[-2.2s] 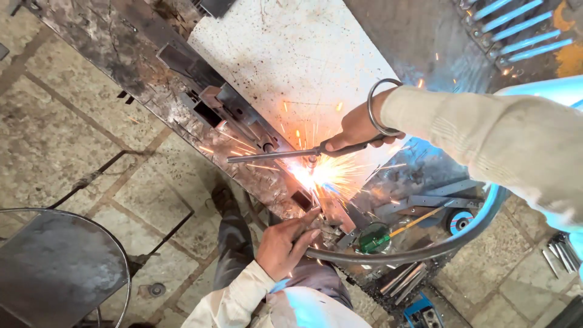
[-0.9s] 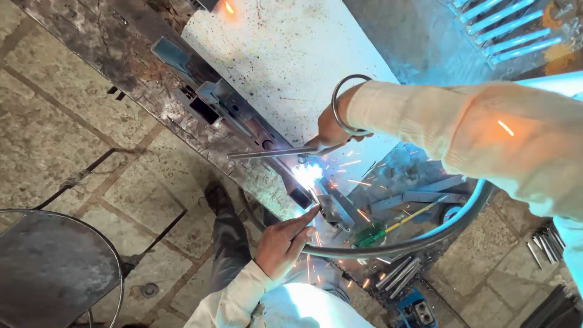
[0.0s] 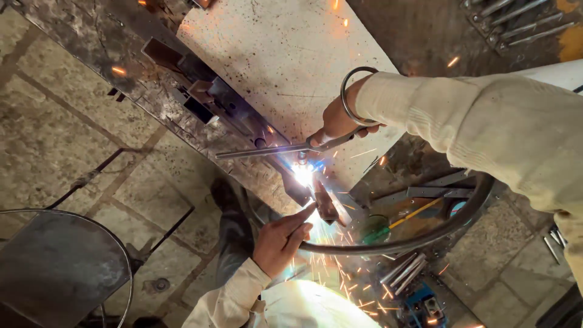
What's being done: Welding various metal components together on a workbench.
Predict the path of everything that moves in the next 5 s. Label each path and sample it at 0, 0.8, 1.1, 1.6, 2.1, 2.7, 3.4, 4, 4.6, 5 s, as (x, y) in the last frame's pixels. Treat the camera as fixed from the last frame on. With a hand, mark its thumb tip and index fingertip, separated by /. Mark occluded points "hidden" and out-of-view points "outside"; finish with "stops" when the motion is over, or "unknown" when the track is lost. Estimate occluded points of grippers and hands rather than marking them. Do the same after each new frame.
black MIG welding torch with hose: (335, 140) (348, 141) (355, 141) (368, 145) (379, 151) (387, 160) (392, 172) (388, 173) (390, 181) (390, 189)
left hand: (306, 226)/(312, 206) (310, 231)/(311, 207) (309, 231)/(312, 206) (311, 235)/(310, 205) (320, 246)/(314, 241) (331, 258)/(326, 252) (336, 261)/(329, 256) (333, 265)/(328, 258) (334, 271)/(329, 266) (329, 271)/(323, 265)
right hand: (316, 143)/(363, 136) (323, 143)/(370, 140) (335, 140)/(377, 142) (351, 141)/(391, 148) (366, 145)/(400, 158) (377, 153)/(402, 171) (383, 165)/(397, 185) (381, 167)/(396, 186) (385, 177)/(400, 195) (387, 185)/(395, 202)

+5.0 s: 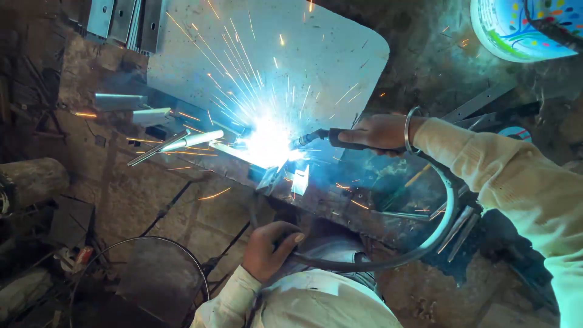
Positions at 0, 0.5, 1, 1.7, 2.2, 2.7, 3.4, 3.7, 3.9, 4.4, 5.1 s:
black MIG welding torch with hose: (352, 139) (354, 142) (353, 150) (354, 154) (354, 156) (353, 156) (353, 158) (354, 160) (353, 160) (374, 153) (324, 263)
left hand: (297, 238)/(296, 233) (297, 233)/(295, 228) (295, 234)/(292, 229) (296, 236)/(294, 231) (298, 236)/(296, 233) (299, 236)/(295, 233) (297, 238)/(294, 234) (293, 242)/(295, 237) (293, 244)/(296, 239) (271, 242)/(270, 236) (250, 232)/(247, 221)
right hand: (341, 137)/(368, 152) (347, 140)/(357, 151) (348, 149)/(372, 164) (349, 151)/(367, 167) (350, 154)/(363, 170) (351, 154)/(363, 169) (351, 157)/(364, 172) (351, 159)/(363, 175) (351, 161)/(361, 175) (379, 159)/(374, 171) (338, 268)/(314, 261)

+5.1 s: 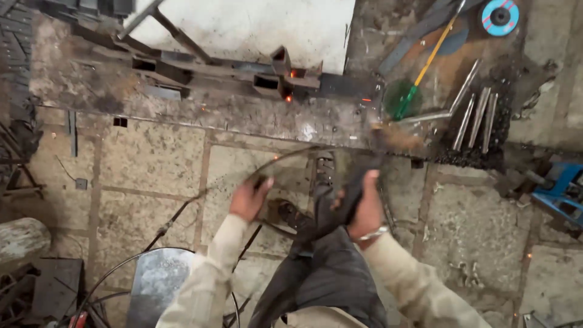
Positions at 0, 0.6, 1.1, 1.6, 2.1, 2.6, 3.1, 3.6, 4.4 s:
black MIG welding torch with hose: (362, 178) (326, 160) (318, 143) stops
left hand: (271, 182)/(264, 179) (304, 136)/(280, 129) (307, 131)/(280, 134) (309, 135)/(281, 139) (310, 138)/(282, 138) (309, 134)/(283, 137) (312, 135)/(284, 141) (310, 136)/(286, 136) (308, 138)/(287, 136)
right hand: (380, 173)/(350, 183) (328, 161)/(319, 165) (324, 142)/(314, 154) stops

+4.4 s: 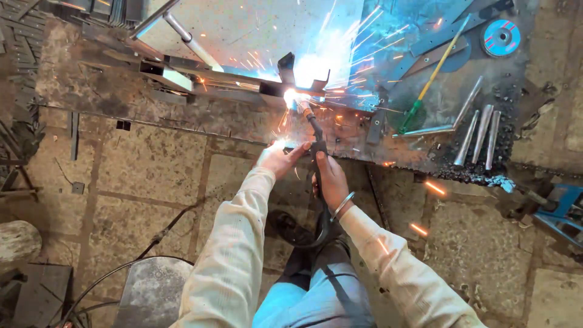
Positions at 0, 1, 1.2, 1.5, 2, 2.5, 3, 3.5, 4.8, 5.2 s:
black MIG welding torch with hose: (319, 154) (320, 159) (317, 158) (316, 157) (315, 158) (315, 157) (315, 157) (317, 159) (320, 160) (365, 178)
left hand: (308, 146)/(286, 144) (308, 147)/(279, 141) (304, 145)/(280, 141) (303, 144)/(281, 139) (300, 148)/(288, 147) (303, 146)/(284, 143) (303, 145)/(274, 144) (306, 146)/(282, 143) (304, 143)/(284, 144) (292, 182)/(284, 171)
right hand: (321, 153)/(313, 166) (325, 159)/(313, 168) (321, 159)/(311, 171) (319, 156)/(309, 169) (317, 157)/(310, 172) (317, 156)/(309, 172) (318, 156)/(310, 171) (321, 159)/(311, 174) (324, 162)/(311, 175) (380, 193)/(342, 201)

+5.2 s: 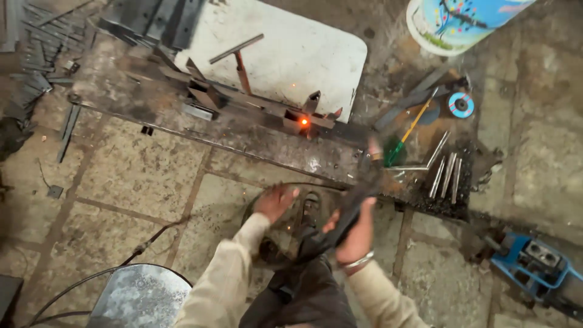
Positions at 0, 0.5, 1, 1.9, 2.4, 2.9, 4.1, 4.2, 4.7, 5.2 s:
black MIG welding torch with hose: (361, 193) (532, 140) (331, 40) outside (186, 28) (196, 25) stops
short shiny steel rod: (407, 168) (407, 168) (407, 168) (407, 168) (407, 168) (407, 168) outside outside hidden hidden
left hand: (296, 194)/(287, 186) (239, 210)/(233, 196) (205, 168)/(195, 147) (133, 8)/(146, 27) (164, 52)/(156, 56) (129, 45)/(123, 41) (155, 27)/(177, 38) (165, 27)/(186, 33) (188, 77)/(205, 79) (188, 73)/(199, 73)
right hand: (376, 200)/(344, 206) outside/(497, 147) (348, 4)/(309, 10) (158, 77)/(172, 85) (336, 181)/(332, 182) (380, 174)/(388, 177) (159, 29)/(166, 26) (161, 23)/(170, 21) (184, 61)/(191, 61) (227, 134)/(238, 141)

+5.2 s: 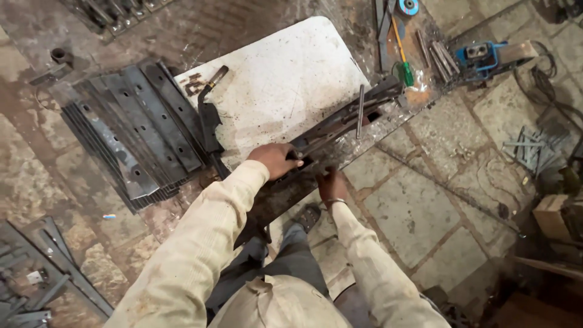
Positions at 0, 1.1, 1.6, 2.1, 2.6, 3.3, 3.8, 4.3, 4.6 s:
black MIG welding torch with hose: (210, 126) (210, 126) (210, 126) (210, 126) (210, 126) (210, 126) (213, 126) (212, 159) (281, 264)
short dark steel tube piece: hidden hidden (349, 239) (315, 206) (308, 153) (296, 152) stops
left hand: (301, 163)/(291, 156) (294, 161)/(286, 150) (295, 159)/(289, 147) (301, 162)/(294, 146) (299, 160)/(294, 150) (265, 130)/(268, 117) (220, 154)/(223, 158) (232, 209)/(232, 200) (237, 293)/(256, 274)
right hand: (318, 175)/(326, 170) (290, 201)/(289, 191) (367, 249)/(350, 228) (330, 210)/(326, 201) (309, 162)/(317, 146) (288, 185)/(320, 171) (238, 245)/(268, 234) (237, 256)/(270, 239) (248, 279)/(281, 265)

